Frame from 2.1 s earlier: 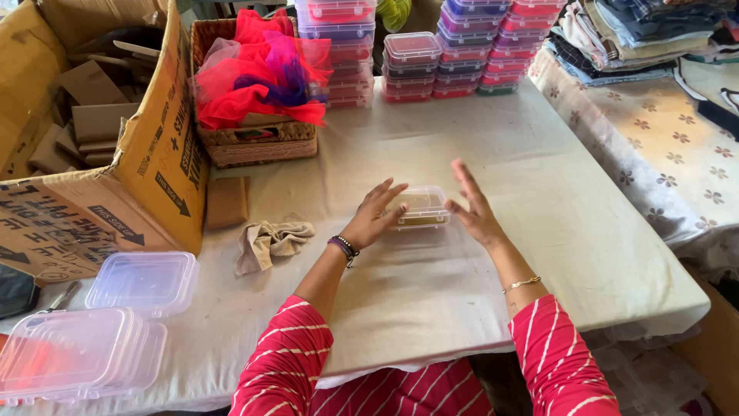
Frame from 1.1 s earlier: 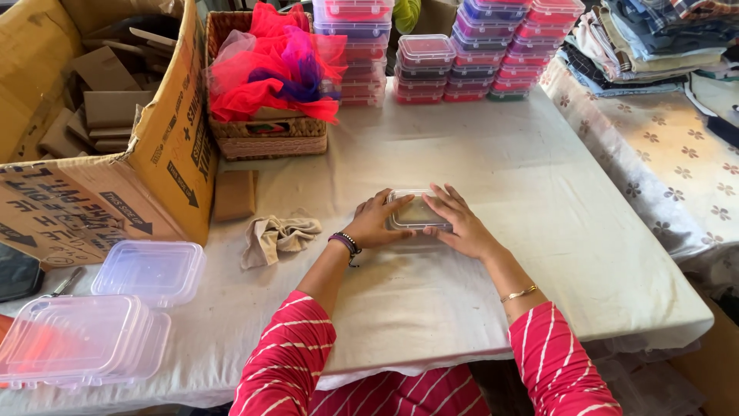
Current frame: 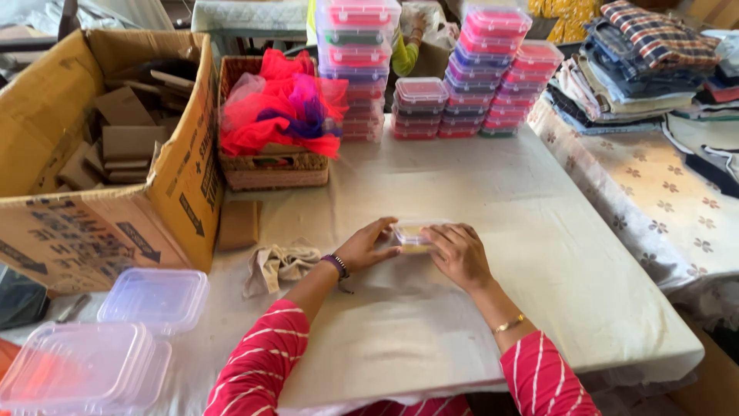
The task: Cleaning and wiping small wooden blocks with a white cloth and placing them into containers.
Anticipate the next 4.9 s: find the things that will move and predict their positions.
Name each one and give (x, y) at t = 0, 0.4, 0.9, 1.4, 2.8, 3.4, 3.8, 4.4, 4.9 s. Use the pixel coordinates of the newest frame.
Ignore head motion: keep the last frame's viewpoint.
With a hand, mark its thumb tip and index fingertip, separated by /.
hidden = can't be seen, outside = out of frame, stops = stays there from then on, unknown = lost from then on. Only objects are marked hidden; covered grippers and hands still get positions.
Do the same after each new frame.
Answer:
small clear lidded container with yellow contents: (417, 237) (424, 225) (424, 79) stops
off-white wiping cloth: (281, 266) (281, 266) (281, 266) (281, 266) (281, 266) (303, 279) (302, 288) (312, 284) (342, 246)
left hand: (399, 252)/(395, 220) (397, 254)/(395, 216) (396, 258)/(395, 233) (395, 259)/(396, 235) unknown
right hand: (430, 251)/(425, 229) (442, 242)/(432, 222) (432, 100)/(428, 80) (434, 94)/(427, 76) (359, 268)/(357, 240) (317, 287)/(307, 272) (321, 295)/(307, 280) (316, 287)/(309, 271) (351, 247)/(343, 234)

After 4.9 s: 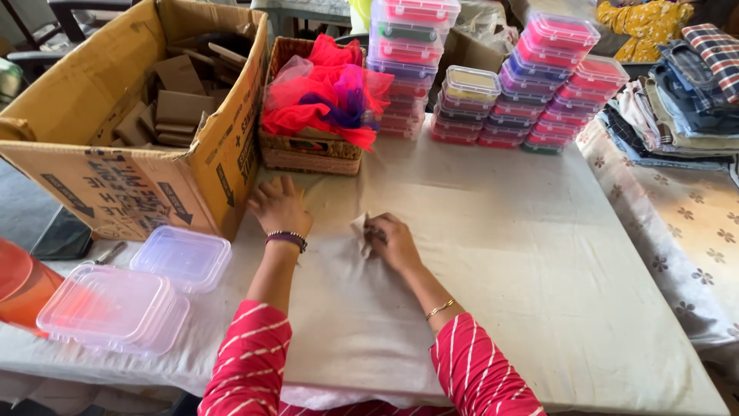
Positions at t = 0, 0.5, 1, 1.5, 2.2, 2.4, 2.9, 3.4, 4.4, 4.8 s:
off-white wiping cloth: (364, 235) (399, 201) (395, 205) (400, 205) (376, 223) (398, 212) (398, 214) (388, 235) (382, 238) (394, 224)
flat brown wooden block: (277, 191) (384, 201) (376, 217) (384, 223) (377, 209) (381, 219) (386, 225) (382, 208) (379, 205) (395, 207)
left hand: (300, 205)/(282, 183) (380, 203)/(382, 185) (354, 199)/(384, 196) (367, 205)/(394, 202) (357, 199)/(387, 202) (359, 202)/(387, 200) (367, 203)/(396, 209) (353, 199)/(382, 198) (347, 198)/(379, 195) (372, 203)/(400, 217)
right hand: (372, 237)/(366, 224) (402, 209)/(402, 197) (390, 217)/(387, 205) (395, 213)/(394, 206) (378, 230)/(376, 221) (393, 220)/(395, 211) (393, 220)/(400, 204) (376, 240)/(373, 228) (372, 245)/(370, 232) (390, 224)/(384, 210)

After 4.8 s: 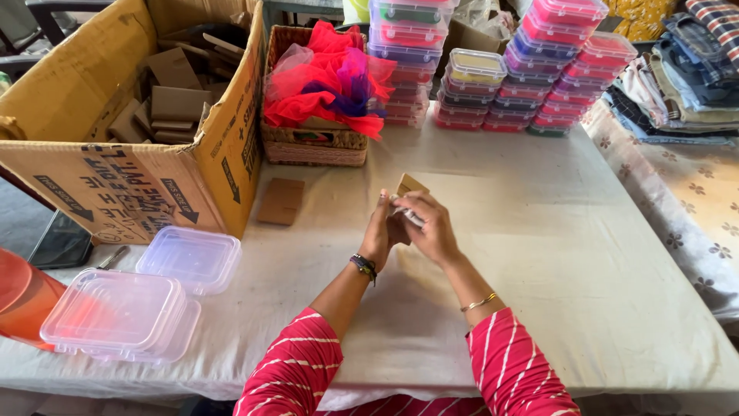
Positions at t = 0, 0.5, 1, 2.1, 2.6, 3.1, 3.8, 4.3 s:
off-white wiping cloth: (408, 214) (402, 209) (401, 205) (410, 201) (408, 203) (398, 204) (384, 217) (389, 215)
flat brown wooden block: (408, 196) (409, 196) (410, 200) (403, 206) (403, 210) (416, 211) (396, 192) (408, 199)
left hand: (383, 194)/(411, 207) (414, 225)/(419, 210) (413, 226)/(415, 214) (406, 208)/(406, 185) (376, 192)/(408, 186) (388, 201)/(414, 204) (366, 193)/(393, 180) (373, 197)/(400, 186)
right hand: (404, 215)/(397, 200) (402, 212)/(398, 198) (407, 212)/(401, 200) (414, 209)/(409, 194) (409, 215)/(406, 195) (400, 216)/(396, 201) (390, 234)/(382, 217) (393, 230)/(385, 215)

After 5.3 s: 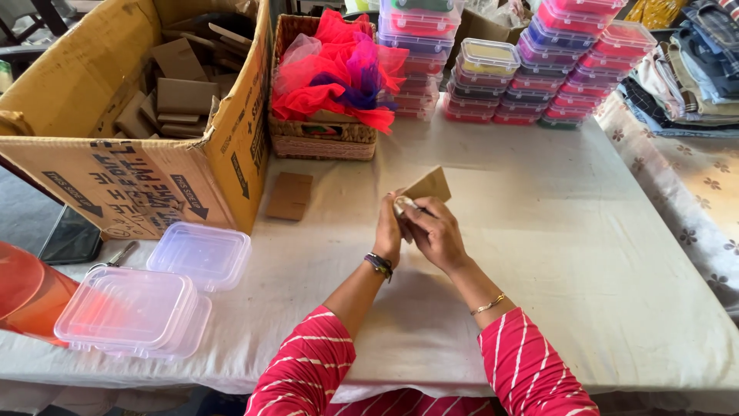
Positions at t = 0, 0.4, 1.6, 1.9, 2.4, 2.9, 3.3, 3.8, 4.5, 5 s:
off-white wiping cloth: (403, 206) (401, 209) (435, 185) (419, 192) (424, 193) (419, 193) (412, 196) (424, 190) (453, 187) (447, 183)
flat brown wooden block: (425, 190) (416, 187) (420, 214) (415, 213) (418, 218) (416, 217) (419, 209) (398, 192) (428, 219) (423, 219)
left hand: (387, 195)/(412, 198) (384, 193)/(408, 188) (404, 194)/(427, 188) (395, 195)/(420, 207) (400, 199)/(427, 195) (399, 198)/(422, 205) (398, 200)/(422, 197) (377, 189)/(399, 175) (401, 202)/(427, 194) (398, 201)/(424, 190)
right hand: (408, 220)/(399, 200) (410, 221)/(400, 202) (434, 196)/(433, 180) (425, 204)/(418, 189) (428, 203)/(423, 190) (423, 204)/(419, 190) (421, 207)/(412, 190) (426, 200)/(424, 187) (446, 190)/(449, 176) (442, 190)/(442, 178)

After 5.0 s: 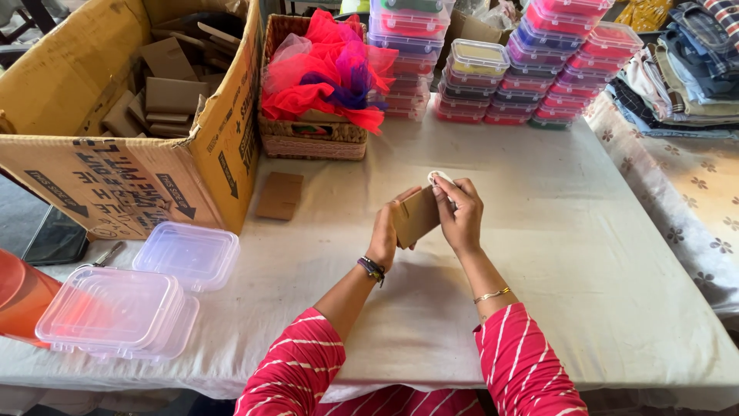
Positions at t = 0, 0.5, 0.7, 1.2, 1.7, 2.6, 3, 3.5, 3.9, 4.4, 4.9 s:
off-white wiping cloth: (439, 180) (434, 180) (429, 180) (424, 188) (432, 183) (402, 199) (396, 201) (400, 198) (391, 206) (404, 196) (414, 205)
flat brown wooden block: (416, 216) (413, 216) (407, 212) (402, 208) (411, 216) (402, 217) (397, 208) (396, 213) (413, 200) (399, 202) (395, 197)
left hand: (390, 198)/(416, 187) (388, 196)/(414, 186) (386, 194)/(414, 183) (383, 193)/(408, 182) (392, 197)/(420, 191) (378, 197)/(402, 195) (373, 194)/(400, 187) (374, 191)/(403, 195) (378, 192)/(408, 184) (375, 190)/(400, 200) (366, 189)/(390, 195)
right hand: (434, 187)/(433, 175) (430, 189)/(428, 176) (428, 191)/(424, 177) (425, 197)/(423, 185) (434, 192)/(433, 179) (409, 211)/(403, 194) (400, 215)/(397, 198) (402, 212)/(399, 196) (398, 217)/(390, 197) (408, 211)/(402, 193) (414, 209)/(410, 196)

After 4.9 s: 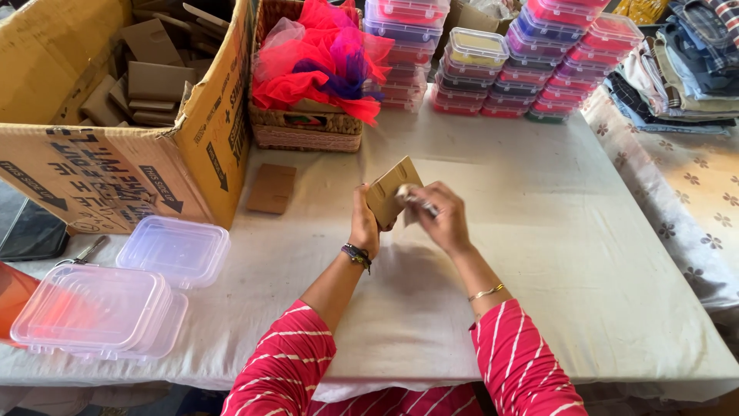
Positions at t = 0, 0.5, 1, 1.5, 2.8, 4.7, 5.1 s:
flat brown wooden block: (391, 192) (404, 194) (403, 200) (399, 208) (401, 221) (390, 204) (404, 205)
left hand: (362, 183)/(386, 189) (375, 187)/(396, 197) (381, 188)/(401, 203) (381, 191)/(400, 206) (386, 194)/(407, 210) unknown
right hand: (411, 204)/(408, 190) (401, 205)/(406, 197) (409, 204)/(400, 188) (407, 203)/(400, 183) (409, 200)/(401, 184) (388, 223)/(394, 183) (385, 214)/(398, 176)

